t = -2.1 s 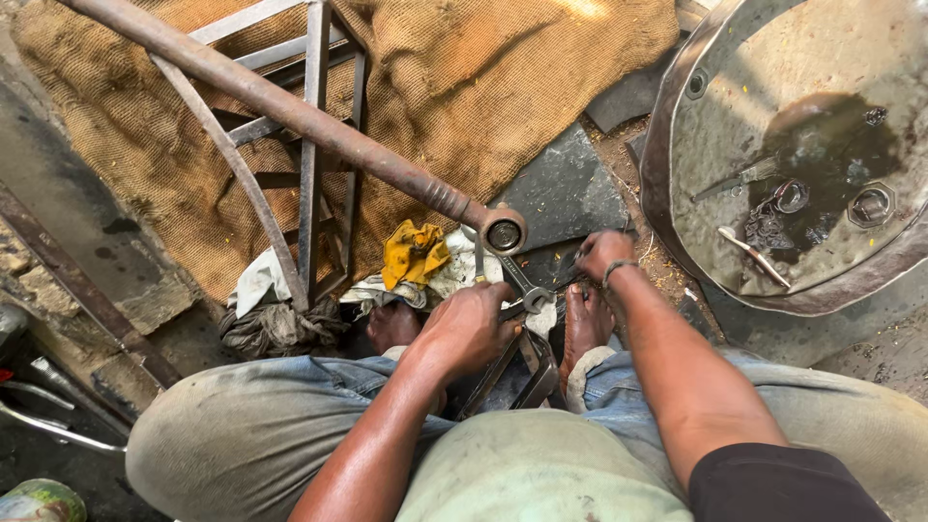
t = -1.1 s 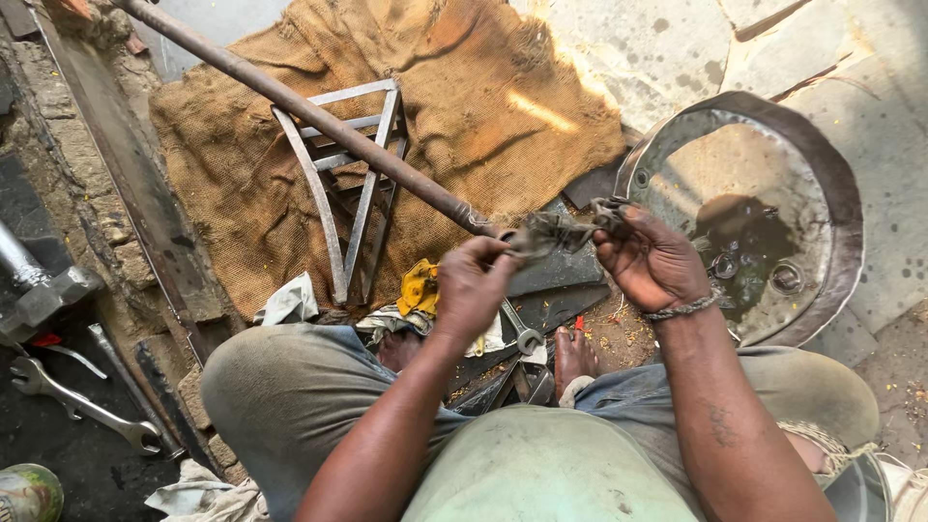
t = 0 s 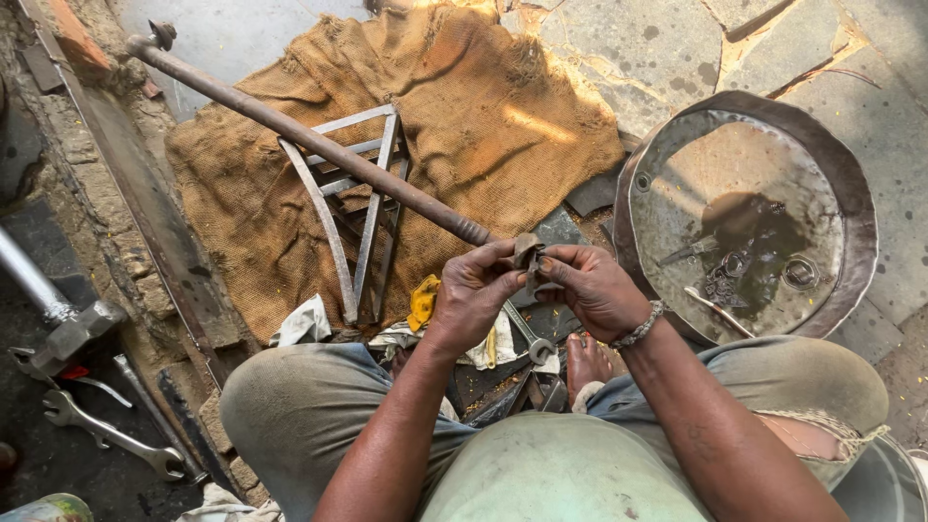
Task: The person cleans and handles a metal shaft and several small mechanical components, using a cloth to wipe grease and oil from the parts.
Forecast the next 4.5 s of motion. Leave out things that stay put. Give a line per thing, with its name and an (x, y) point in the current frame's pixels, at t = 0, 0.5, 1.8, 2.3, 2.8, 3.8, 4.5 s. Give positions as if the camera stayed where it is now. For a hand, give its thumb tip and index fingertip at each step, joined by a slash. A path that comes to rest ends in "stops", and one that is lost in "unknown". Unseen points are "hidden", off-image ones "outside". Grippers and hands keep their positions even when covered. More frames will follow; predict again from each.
dark greasy rag: (531, 264) (517, 258) (486, 260) (502, 253) (493, 246) (509, 254) (499, 249)
small metal coil spring: hidden (511, 251) (477, 241) (480, 240) (483, 239) (504, 252) (506, 257)
left hand: (527, 276)/(529, 243) (499, 256)/(506, 249) (464, 243)/(468, 238) (491, 255)/(492, 250) (474, 247)/(475, 241) (505, 265)/(486, 254) (496, 252)/(480, 245)
right hand: (547, 263)/(530, 261) (528, 292)/(524, 257) (514, 287)/(512, 274) (513, 235)/(524, 239) (517, 278)/(536, 251) (541, 259)/(540, 247) (513, 273)/(518, 247)

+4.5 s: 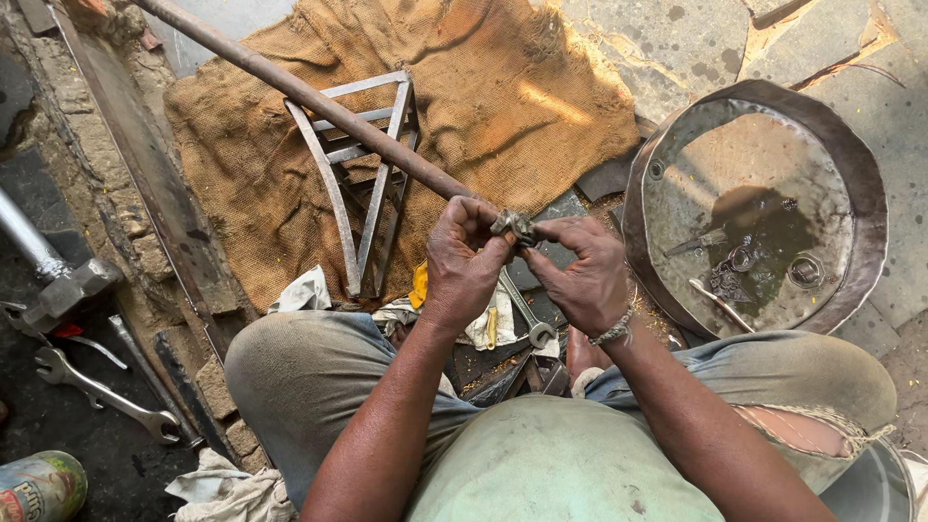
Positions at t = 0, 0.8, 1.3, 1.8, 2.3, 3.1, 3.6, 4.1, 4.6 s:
dark greasy rag: (515, 228) (517, 227) (549, 220) (548, 237) (547, 253) (564, 248) (563, 246) (553, 264) (544, 256)
small metal coil spring: (522, 236) (532, 264) (558, 227) (545, 229) (532, 230) (543, 232) (556, 239) hidden hidden
left hand: (512, 231)/(497, 223) (513, 232)/(507, 226) (534, 254)/(530, 209) (546, 256)/(540, 217) (529, 233)/(531, 215) (536, 240)/(544, 220) (553, 258)/(555, 229) (555, 280)/(555, 250) (547, 270)/(541, 246)
right hand: (528, 254)/(534, 227) (538, 283)/(540, 252) (561, 242)/(562, 226) (576, 233)/(554, 243) (565, 238)/(565, 215) (570, 244)/(574, 240) (576, 243)/(573, 236) (565, 264)/(558, 250) (558, 264)/(551, 256)

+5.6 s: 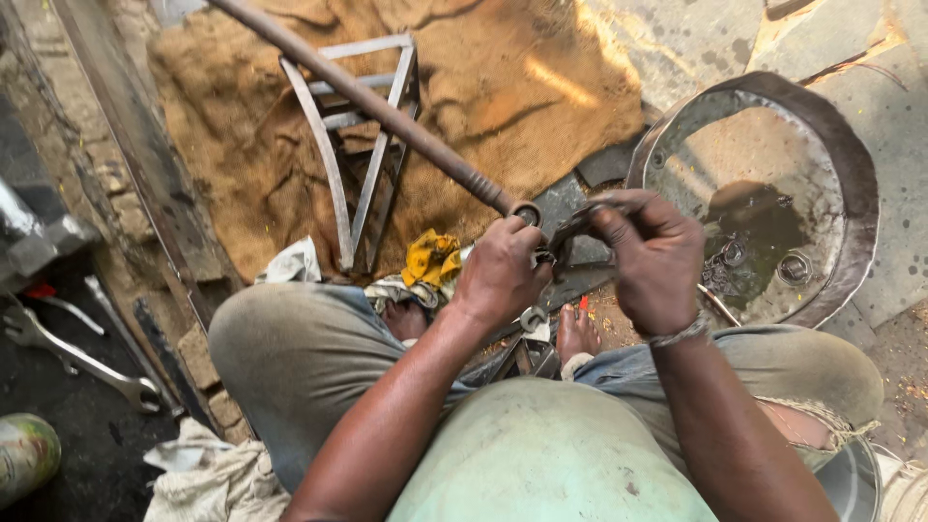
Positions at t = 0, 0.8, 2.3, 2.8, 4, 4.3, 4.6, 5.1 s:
small metal coil spring: (542, 258) (546, 230) (485, 171) (443, 144) (478, 174) (526, 229) (531, 256) (549, 239)
left hand: (547, 269)/(538, 247) (565, 250)/(549, 216) (483, 178)/(479, 167) (440, 158)/(437, 148) (457, 164)/(470, 159) (514, 203)/(517, 206) (522, 222)/(525, 231) (553, 262)/(549, 225)

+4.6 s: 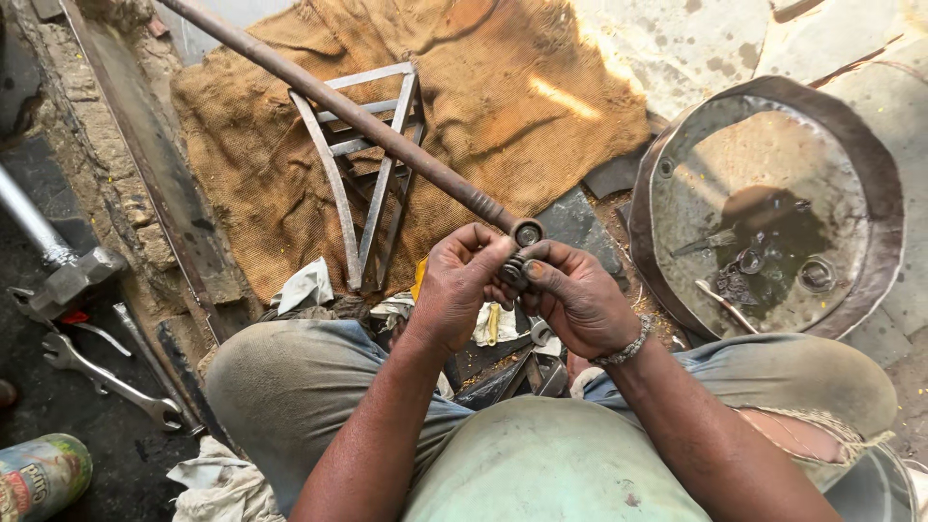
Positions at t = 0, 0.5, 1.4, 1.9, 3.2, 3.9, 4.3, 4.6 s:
small metal coil spring: (513, 271) (526, 255) (524, 258) (529, 266) (529, 261) (538, 238) (539, 243) (548, 242)
left hand: (501, 239)/(507, 247) (529, 278)/(525, 242) (528, 276)/(529, 244) (534, 281)/(535, 254) (536, 279)/(528, 251) (452, 244)/(535, 231) (453, 238)/(545, 238) (456, 237)/(542, 230)
right hand: (542, 263)/(527, 258) (573, 265)/(537, 266) (659, 261)/(614, 200) (649, 255)/(600, 183) (651, 226)/(570, 205) (544, 262)/(549, 212) (549, 270)/(549, 235) (557, 271)/(560, 234)

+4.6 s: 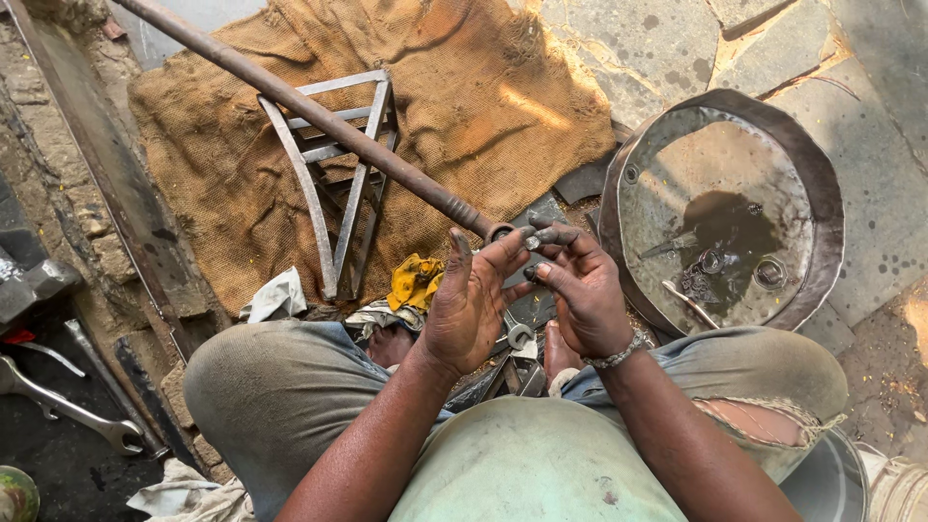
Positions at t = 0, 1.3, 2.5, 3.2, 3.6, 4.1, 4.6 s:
small metal coil spring: (532, 242) outside (479, 224) (413, 195) (411, 195) (400, 193) (514, 244)
yellow cloth: (415, 281) (415, 281) (415, 281) (415, 281) (430, 263) (421, 267) (523, 240)
left hand: (444, 238)/(526, 231) (479, 228)/(504, 220) (485, 239)/(466, 202) (406, 204)/(401, 197) (405, 204)/(401, 197) (386, 206)/(385, 197) (475, 259)/(510, 244)
right hand: (541, 270)/(543, 235) outside (643, 182)/(557, 166) (491, 215)/(469, 205) (447, 282)/(435, 274) (434, 267)/(435, 266) (537, 259)/(531, 225)

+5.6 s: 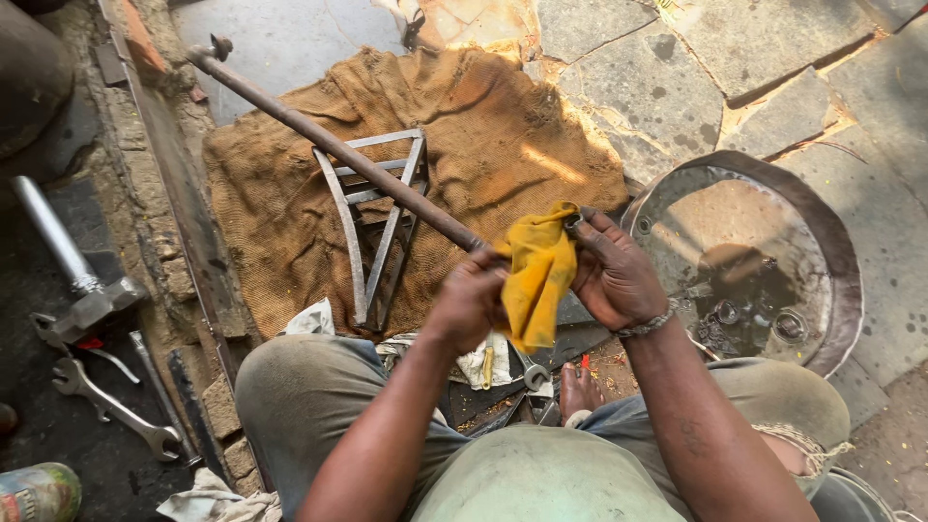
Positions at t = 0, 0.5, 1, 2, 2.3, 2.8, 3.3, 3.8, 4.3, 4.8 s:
small metal coil spring: (573, 222) hidden hidden hidden hidden hidden hidden (518, 291) hidden hidden
yellow cloth: (536, 273) (508, 287) (536, 269) (528, 287) (500, 266) (530, 265) (517, 258) (501, 280) (543, 288) (481, 287)
left hand: (503, 260)/(514, 249) (501, 257)/(508, 248) (528, 295)/(540, 270) (514, 281)/(501, 237) (496, 258)/(504, 245) (530, 278)/(522, 262) (521, 264)/(529, 260) (495, 263)/(512, 263) (419, 246)/(503, 229) (394, 250)/(475, 228)
right hand: (584, 229)/(568, 213) (538, 271)/(511, 257) (546, 246)/(539, 240) (532, 253)/(523, 259) (518, 270)/(496, 256) (562, 267)/(545, 228) (630, 260)/(552, 241) (518, 304)/(517, 279) (531, 274)/(539, 258) (477, 280)/(483, 270)

